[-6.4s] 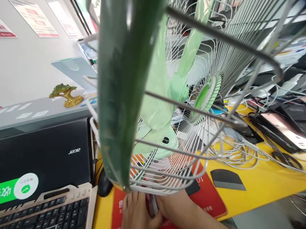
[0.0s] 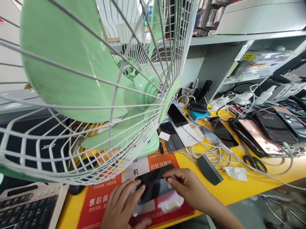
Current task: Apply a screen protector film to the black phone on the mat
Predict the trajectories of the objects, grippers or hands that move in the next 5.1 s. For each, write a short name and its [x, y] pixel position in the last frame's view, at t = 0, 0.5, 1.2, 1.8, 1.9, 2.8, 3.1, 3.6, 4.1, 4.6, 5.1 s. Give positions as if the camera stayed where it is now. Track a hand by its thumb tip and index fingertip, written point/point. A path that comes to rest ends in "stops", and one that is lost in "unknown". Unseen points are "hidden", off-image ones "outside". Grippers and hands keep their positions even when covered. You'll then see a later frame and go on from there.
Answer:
clear screen protector film: [160, 194] [154, 190] [149, 187] [152, 185] stops
left hand: [148, 213]/[143, 188] [152, 206]/[143, 182] [137, 201]/[138, 178] [136, 201]/[137, 177] [135, 202]/[137, 177] [134, 200]/[136, 176] [135, 201]/[136, 177] [136, 201]/[137, 177] [136, 201]/[138, 177] [136, 201]/[138, 177] [137, 200]/[140, 181]
right hand: [166, 178]/[162, 179] [166, 208]/[153, 178] [167, 195]/[153, 175] [168, 194]/[153, 174] [169, 194]/[153, 175] [169, 193]/[153, 175] [169, 193]/[153, 175] stops

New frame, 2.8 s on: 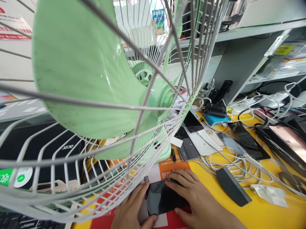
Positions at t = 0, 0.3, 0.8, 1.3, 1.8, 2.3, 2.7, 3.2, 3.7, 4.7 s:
dark gray squeegee card: [233, 186] [233, 186] [233, 186] [233, 186] [233, 186] [233, 186] [233, 186] [233, 186] [230, 188] [187, 181]
left hand: [144, 210]/[146, 184] [145, 211]/[147, 185] [146, 211]/[148, 185] [146, 211]/[148, 185] [146, 211]/[149, 185] [148, 210]/[151, 190] [149, 211]/[152, 193] [149, 210]/[151, 193] [148, 210]/[151, 190] [148, 211]/[149, 189]
right hand: [183, 209]/[164, 185] [183, 208]/[164, 185] [183, 208]/[164, 184] [183, 206]/[165, 184] [185, 205]/[166, 184] [185, 206]/[166, 183] [171, 220]/[159, 199] [214, 197]/[212, 187] [228, 187]/[227, 182] [194, 186]/[195, 187]

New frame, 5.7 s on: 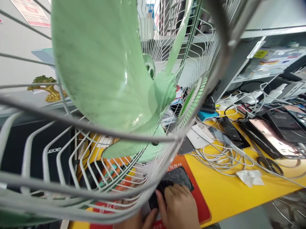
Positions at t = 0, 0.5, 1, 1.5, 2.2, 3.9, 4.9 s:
dark gray squeegee card: [162, 189] [158, 191] [155, 195] [164, 193] [180, 177] [164, 184] [181, 173]
right hand: [164, 187]/[166, 200] [161, 190]/[162, 202] [158, 197]/[160, 207] [164, 193]/[169, 205] [178, 176]/[183, 189] [169, 184]/[172, 197] [175, 178]/[179, 190]

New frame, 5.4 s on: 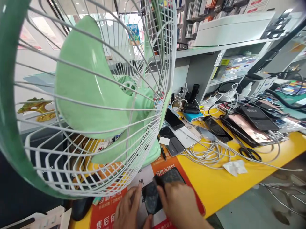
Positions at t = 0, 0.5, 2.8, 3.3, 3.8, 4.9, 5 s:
white cleaning wipe: [235, 167] [235, 167] [229, 169] [230, 169] [231, 169] [180, 178] [173, 179]
dark gray squeegee card: [159, 183] [153, 187] [210, 177] stops
right hand: [162, 186]/[166, 195] [158, 190]/[162, 198] [232, 170]/[228, 167] [233, 169]/[228, 167] [235, 170]/[231, 167] [166, 186]/[165, 192] [171, 179]/[169, 184]

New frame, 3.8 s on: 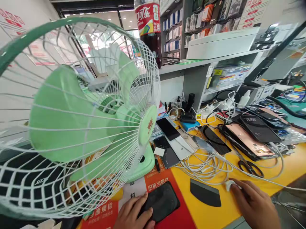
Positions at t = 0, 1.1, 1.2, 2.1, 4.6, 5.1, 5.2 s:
white cleaning wipe: [229, 185] [170, 194] [162, 195] [166, 205] [139, 207] [134, 216] [153, 196]
left hand: [150, 218]/[151, 210] [152, 222]/[150, 213] [153, 222]/[148, 218] [129, 201]/[134, 197] unknown
right hand: [233, 186]/[230, 183] [158, 202]/[156, 208] [163, 194]/[161, 199] [173, 199]/[169, 202] [149, 195]/[151, 205] [141, 199]/[148, 211] [158, 190]/[161, 201]

